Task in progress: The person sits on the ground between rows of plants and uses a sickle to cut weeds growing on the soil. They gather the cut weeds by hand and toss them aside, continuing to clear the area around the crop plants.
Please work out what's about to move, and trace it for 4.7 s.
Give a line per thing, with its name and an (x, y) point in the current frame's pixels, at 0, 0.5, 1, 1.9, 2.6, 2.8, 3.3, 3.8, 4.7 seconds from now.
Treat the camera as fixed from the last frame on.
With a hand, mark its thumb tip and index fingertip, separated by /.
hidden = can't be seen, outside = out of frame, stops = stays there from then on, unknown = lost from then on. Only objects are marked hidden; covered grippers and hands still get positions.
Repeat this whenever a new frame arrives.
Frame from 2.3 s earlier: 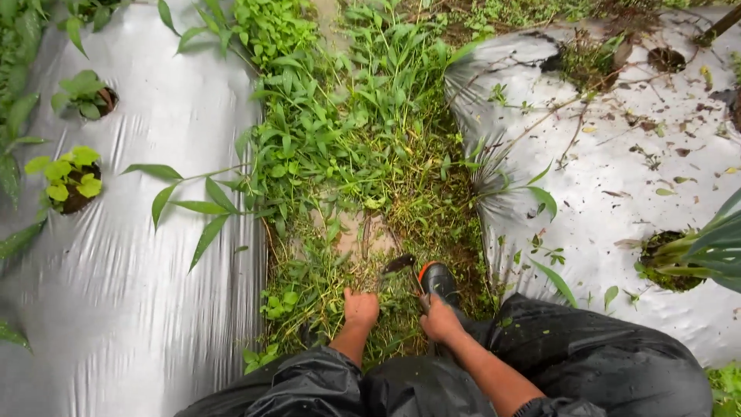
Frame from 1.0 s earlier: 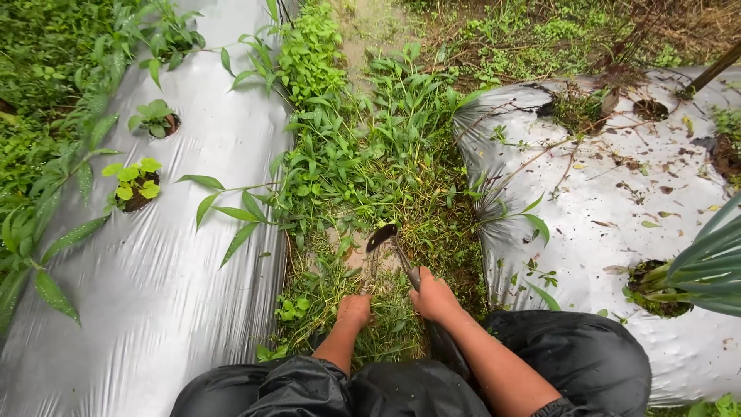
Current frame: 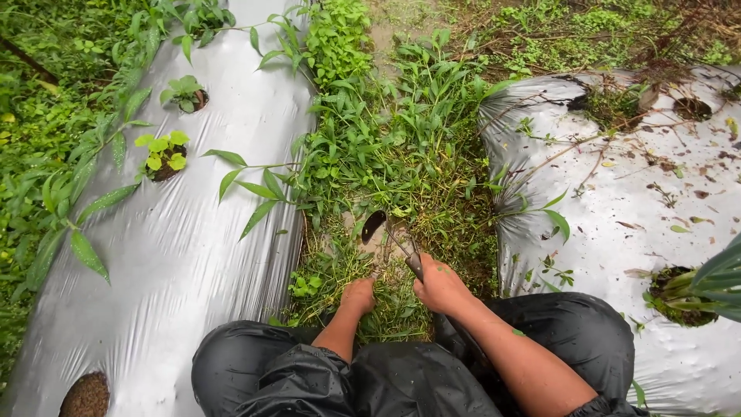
sickle with wooden handle: (410, 258) (396, 253) (378, 254) (381, 255) stops
left hand: (372, 298)/(374, 286) (367, 292)/(368, 295) (352, 310)/(361, 288) (352, 308)/(366, 284) (359, 305)/(365, 290) stops
right hand: (418, 283)/(422, 259) (403, 279)/(408, 255) (389, 278)/(390, 256) (392, 278)/(393, 256) (395, 281)/(399, 261) stops

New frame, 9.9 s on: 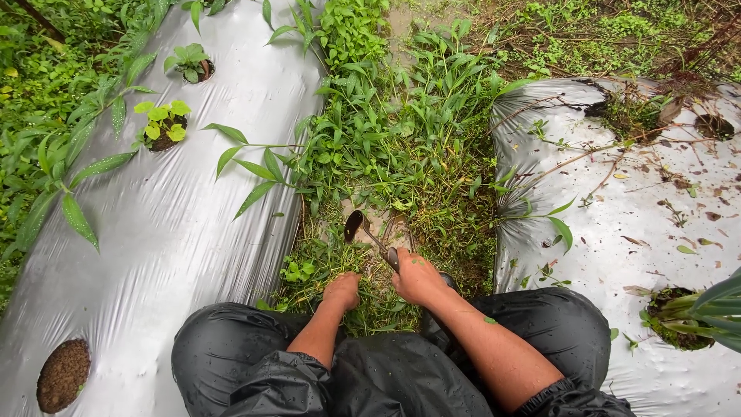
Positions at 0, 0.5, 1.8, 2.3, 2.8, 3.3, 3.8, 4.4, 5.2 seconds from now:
sickle with wooden handle: (387, 250) (387, 250) (387, 250) (386, 249) (401, 244) (412, 242) (412, 241) (414, 241) (417, 247)
left hand: (352, 291)/(363, 284) (352, 292)/(363, 284) (348, 288)/(358, 273) (353, 294)/(356, 275) (357, 287)/(343, 262) (364, 289)/(344, 260) (345, 284)/(341, 258) (346, 260)/(347, 253) (350, 268)/(342, 271)
right hand: (395, 276)/(402, 260) (395, 277)/(402, 259) (395, 276)/(402, 257) (396, 277)/(402, 257) (408, 269)/(413, 245) (417, 265)/(423, 240) (419, 263)/(425, 241) (417, 263)/(427, 239) (414, 261)/(427, 255)

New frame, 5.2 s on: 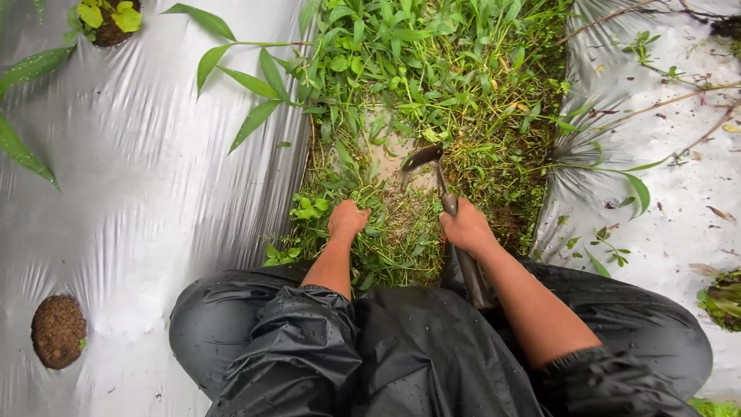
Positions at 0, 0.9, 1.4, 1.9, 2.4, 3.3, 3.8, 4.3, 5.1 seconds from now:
bunch of cut weeds: (364, 226) (359, 232) (350, 224) (352, 225) (349, 236) (371, 227) (371, 227) (371, 227) (368, 239)
left hand: (363, 209)/(353, 210) (360, 221)/(350, 218) (347, 213)/(337, 213) (349, 227)/(337, 216) (345, 244)/(337, 231) (354, 247)/(360, 233) (361, 228)/(386, 182) (360, 222)/(366, 186) (360, 240)/(393, 229)
right hand: (443, 215)/(456, 206) (425, 216)/(432, 215) (430, 217)/(435, 215) (435, 221)/(447, 209) (452, 239)/(462, 207) (445, 224)/(460, 181) (459, 232)/(474, 185) (453, 229)/(469, 187) (459, 239)/(473, 195)

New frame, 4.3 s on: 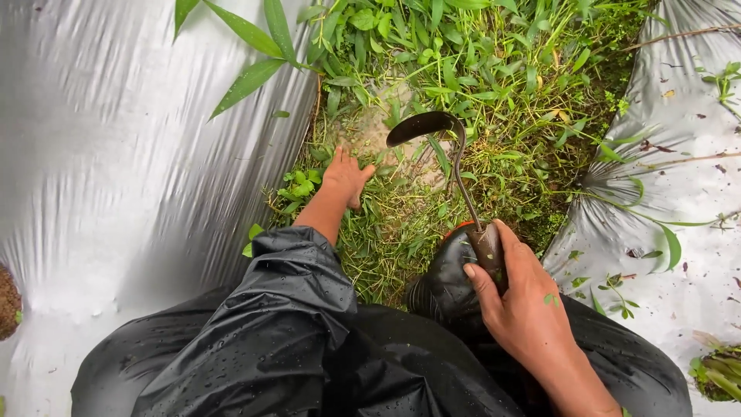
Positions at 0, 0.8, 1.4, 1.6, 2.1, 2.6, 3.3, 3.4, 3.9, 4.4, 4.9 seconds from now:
sickle with wooden handle: (480, 232) (483, 242) (487, 249) (487, 252) (485, 253) (512, 250) (515, 207) (520, 196) (472, 207) (462, 227) (467, 219)
bunch of cut weeds: (370, 208) (363, 229) (347, 218) (337, 205) (321, 178) (303, 141) (402, 194) (417, 210) (427, 240) (424, 250) (421, 235)
left hand: (358, 211)/(371, 171) (354, 232)/(392, 224) (327, 230)/(351, 214) (320, 211)/(327, 199) (304, 183)/(281, 152) (281, 157)/(247, 147) (379, 202)/(371, 200) (408, 225)/(400, 218) (420, 242)/(414, 234) (443, 261)/(392, 207) (409, 237)/(387, 192)
right hand: (471, 270)/(498, 221) (475, 285)/(502, 235) (481, 293)/(501, 242) (477, 289)/(504, 241) (473, 290)/(502, 240) (496, 289)/(527, 243) (481, 234)/(504, 210) (490, 223)/(508, 204) (454, 250)/(465, 214) (449, 272)/(452, 236) (450, 266)/(452, 229)

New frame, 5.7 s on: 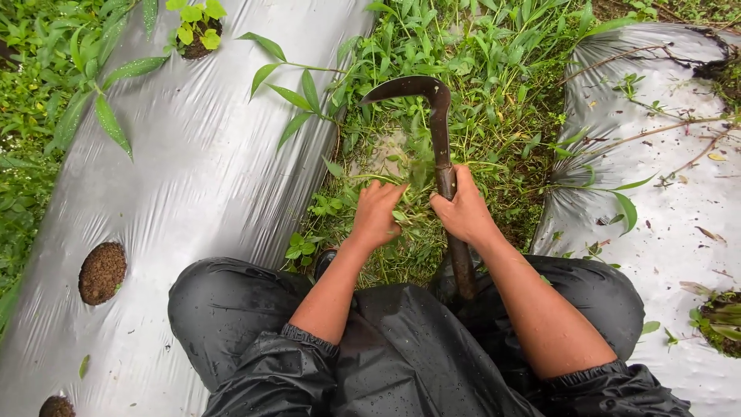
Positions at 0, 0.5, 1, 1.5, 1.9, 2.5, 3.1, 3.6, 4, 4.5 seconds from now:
sickle with wooden handle: (443, 169) (460, 161) (544, 116) outside outside outside outside outside (685, 382) (443, 199)
bunch of cut weeds: (412, 191) (415, 189) (458, 132) (715, 287) outside outside outside outside outside hidden
left hand: (393, 224)/(407, 189) (423, 207)/(420, 148) (427, 163)/(456, 84) (715, 325)/outside outside outside outside outside (561, 320)/(583, 311) (404, 244)/(426, 208)
right hand: (436, 200)/(443, 182) (439, 186)/(445, 172) (515, 134)/(524, 116) outside outside outside outside outside (628, 400)/(667, 383) (440, 236)/(451, 208)

